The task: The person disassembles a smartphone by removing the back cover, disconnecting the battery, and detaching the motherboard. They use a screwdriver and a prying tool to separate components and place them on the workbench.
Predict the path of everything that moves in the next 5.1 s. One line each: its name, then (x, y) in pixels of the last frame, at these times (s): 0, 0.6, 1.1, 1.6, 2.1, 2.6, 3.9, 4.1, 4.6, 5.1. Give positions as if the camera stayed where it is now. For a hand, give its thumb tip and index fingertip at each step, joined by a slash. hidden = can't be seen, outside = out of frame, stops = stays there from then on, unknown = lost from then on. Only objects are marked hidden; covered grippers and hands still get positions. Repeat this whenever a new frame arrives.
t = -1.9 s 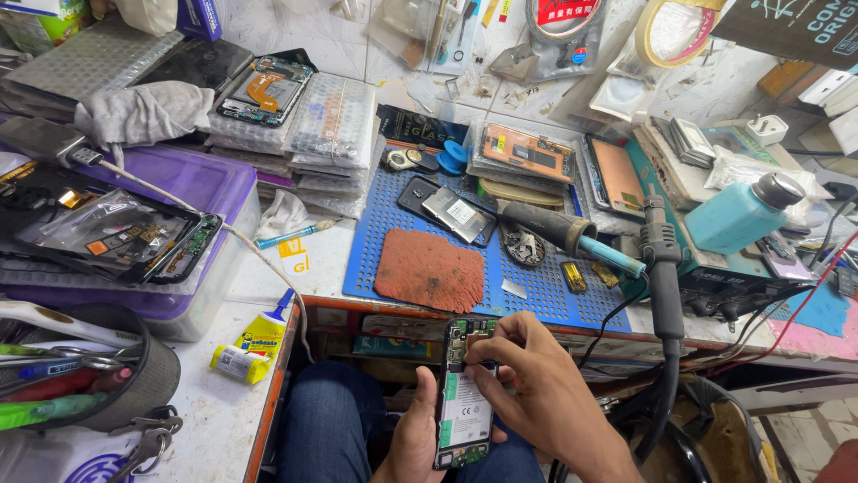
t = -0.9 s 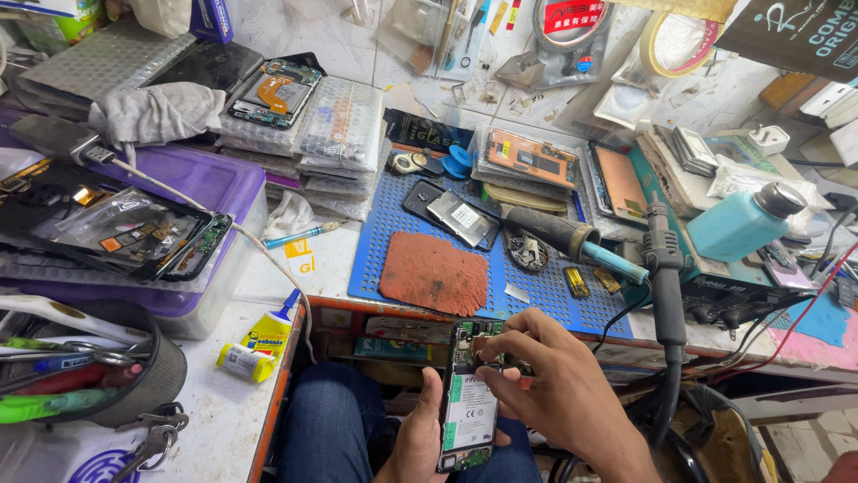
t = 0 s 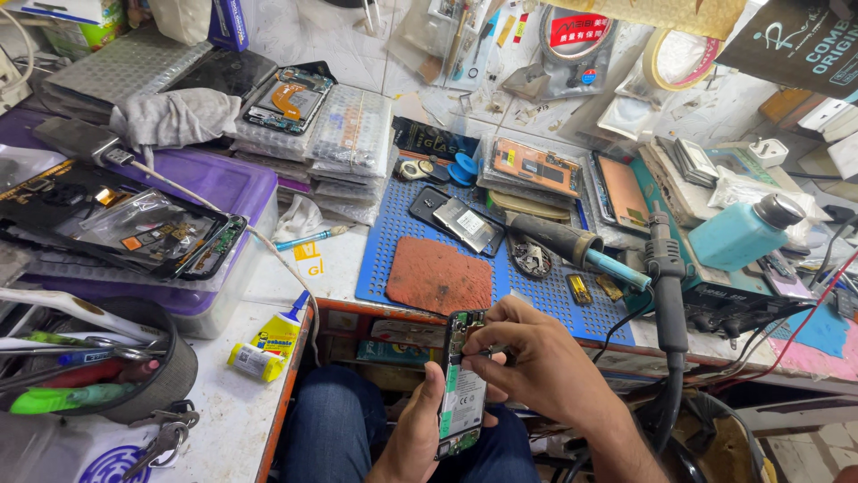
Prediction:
opened black smartphone: (463, 384) (436, 332) (426, 290) (428, 290) (428, 288) (433, 279) (422, 308) (425, 319) (441, 353) (441, 359)
white and green Infinix battery: (463, 400) (437, 343) (430, 301) (432, 307) (432, 305) (437, 294) (424, 317) (425, 329) (444, 366) (444, 371)
thin metal prying tool: hidden hidden hidden hidden hidden hidden hidden hidden (578, 435) (539, 447)
left hand: (428, 364)/(484, 355) (383, 307)/(457, 304) (394, 293)/(458, 300) (386, 281)/(452, 293) (387, 278)/(458, 294) (387, 282)/(410, 282) (368, 284)/(442, 273) (364, 294)/(442, 277) (378, 331)/(458, 306) (384, 343)/(455, 312)
right hand: (471, 368)/(472, 351) (462, 329)/(473, 309) (221, 385)/(201, 339) outside outside (2, 385)/outside (499, 393)/(502, 370) (516, 416)/(520, 400) (524, 412)/(531, 402) (505, 417)/(512, 409)

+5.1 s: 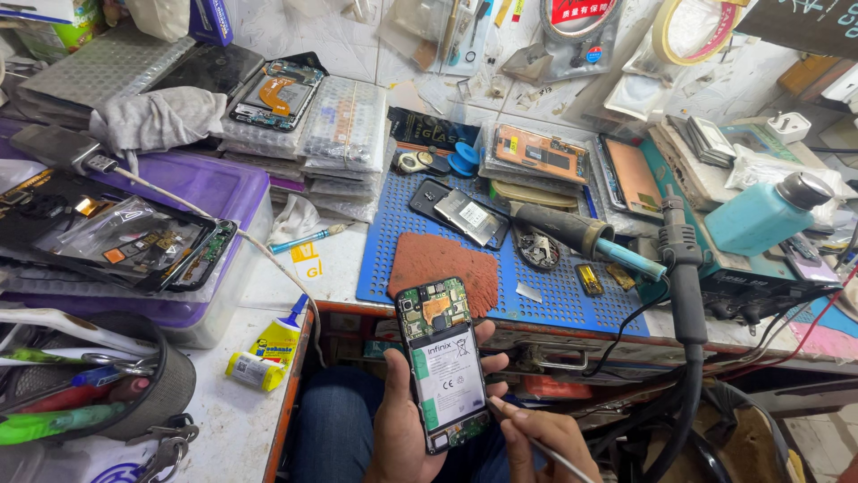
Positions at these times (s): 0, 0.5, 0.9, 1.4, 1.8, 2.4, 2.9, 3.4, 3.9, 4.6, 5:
opened black smartphone: (444, 365) (440, 364) (435, 362) (433, 362) (431, 360) (431, 362) (436, 362) (443, 365) (440, 364) (436, 351) (436, 346)
thin metal prying tool: (550, 451) (576, 407) (561, 397) (547, 397) (549, 404) (521, 405) (523, 392) (516, 389) (518, 390) (519, 378) (516, 390)
left hand: (383, 351)/(457, 313) (387, 359)/(459, 319) (377, 352)/(463, 325) (372, 347)/(470, 346) (366, 348)/(458, 337) (371, 344)/(464, 344) (383, 353)/(466, 347) (402, 367)/(476, 358) (396, 357)/(475, 356) (392, 343)/(470, 339) (399, 339)/(464, 334)
right hand: (514, 420)/(521, 412) (533, 401)/(536, 390) (532, 395)/(530, 384) (526, 395)/(522, 387) (526, 400)/(522, 391) (516, 395)/(503, 391) (497, 412)/(491, 387) (465, 409)/(481, 399) (465, 408)/(479, 397) (465, 392)/(477, 379) (462, 401)/(478, 393)

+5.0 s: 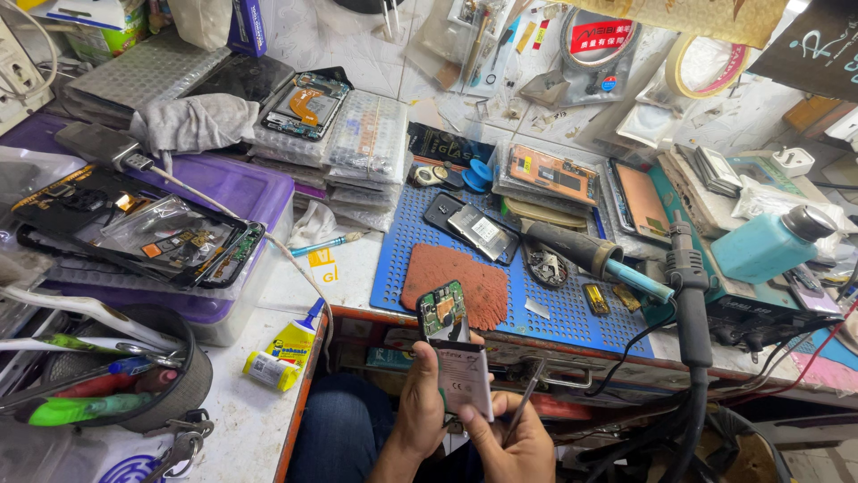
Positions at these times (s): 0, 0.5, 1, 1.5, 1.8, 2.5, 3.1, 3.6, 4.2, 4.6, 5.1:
opened black smartphone: (448, 353) (428, 354) (419, 351) (399, 348) (403, 347) (417, 348) (434, 323) (413, 348) (417, 349) (430, 349) (438, 360)
white and green Infinix battery: (463, 381) (460, 382) (509, 279) (458, 282) (458, 282) (458, 282) (458, 282) (458, 282) (473, 259) (474, 275) (471, 278)
thin metal prying tool: (521, 402) (547, 412) (557, 321) (466, 316) (535, 309) (498, 233) (268, 283) (185, 369) stops
left hand: (414, 343)/(475, 343) (388, 340)/(452, 327) (362, 335)/(437, 316) (345, 332)/(418, 312) (346, 333)/(418, 309) (359, 330)/(435, 312) (415, 384)/(444, 324) (380, 331)/(436, 314) (360, 329)/(437, 307) (368, 329)/(446, 308) (374, 337)/(458, 325)
right hand: (469, 410)/(484, 403) (486, 410)/(497, 396) (528, 304)/(536, 302) (459, 321)/(461, 301) (540, 306)/(523, 296) (476, 246)/(471, 228) (225, 328)/(224, 298) (298, 321)/(306, 258) (488, 272)/(493, 256) (497, 275)/(496, 266) (496, 405)/(505, 380)

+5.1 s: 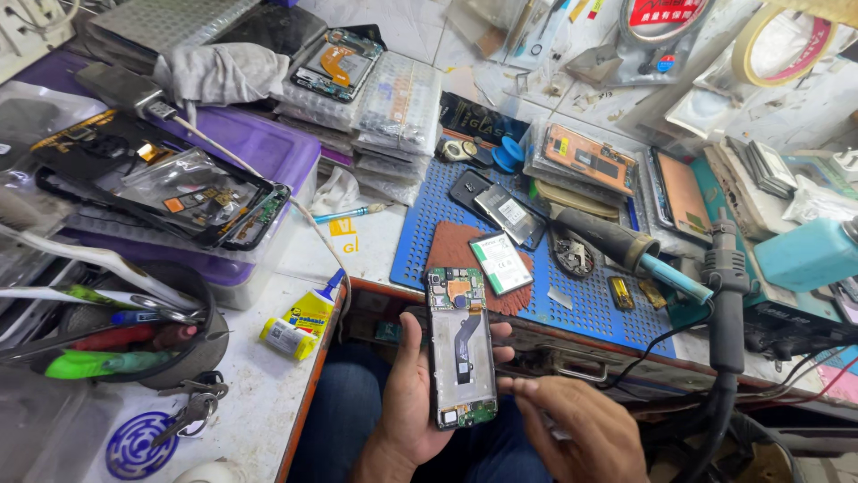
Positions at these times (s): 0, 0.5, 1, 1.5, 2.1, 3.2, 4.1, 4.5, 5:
opened black smartphone: (461, 347) (474, 360) (474, 364) (475, 364) (470, 361) (497, 378) (502, 382) (496, 378) (475, 360)
left hand: (397, 319)/(485, 313) (417, 333)/(499, 331) (423, 337)/(500, 336) (426, 337)/(501, 338) (417, 329)/(497, 331) (444, 341)/(527, 342) (457, 346)/(530, 352) (439, 339)/(521, 342) (429, 329)/(498, 318)
right hand: (520, 399)/(533, 376) (502, 424)/(521, 398) (503, 423)/(515, 402) (504, 425)/(517, 398) (509, 432)/(538, 375) (528, 359)/(541, 341) (531, 359)/(546, 346) (531, 364)/(531, 325) (541, 434)/(555, 423)

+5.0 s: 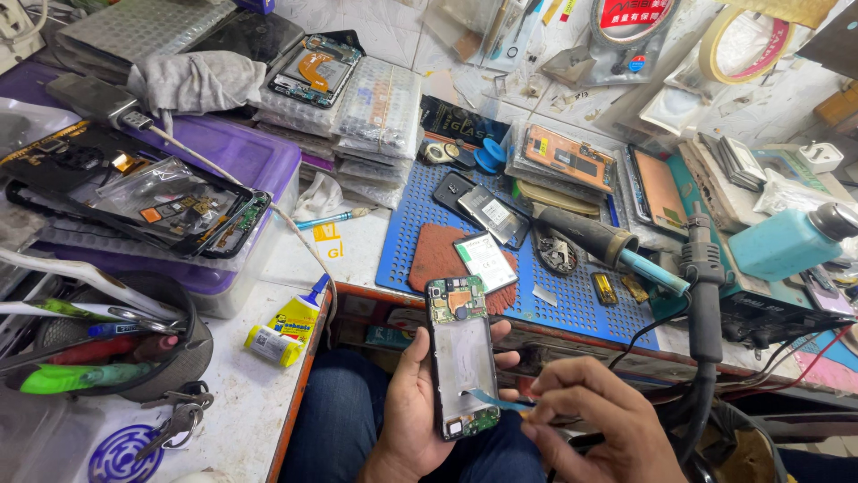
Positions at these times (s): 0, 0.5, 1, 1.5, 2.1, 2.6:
opened black smartphone: (461, 357) (454, 355) (462, 352) (470, 345) (470, 349) (493, 283)
left hand: (414, 329)/(483, 315) (411, 331)/(466, 317) (452, 347)/(436, 296) (463, 355)/(433, 294) (469, 359)/(432, 296) (465, 351)/(418, 289)
right hand: (527, 427)/(540, 416) (558, 442)/(588, 399) outside/(648, 466) outside/(647, 463) (464, 428)/(519, 351) (473, 333)/(538, 275)

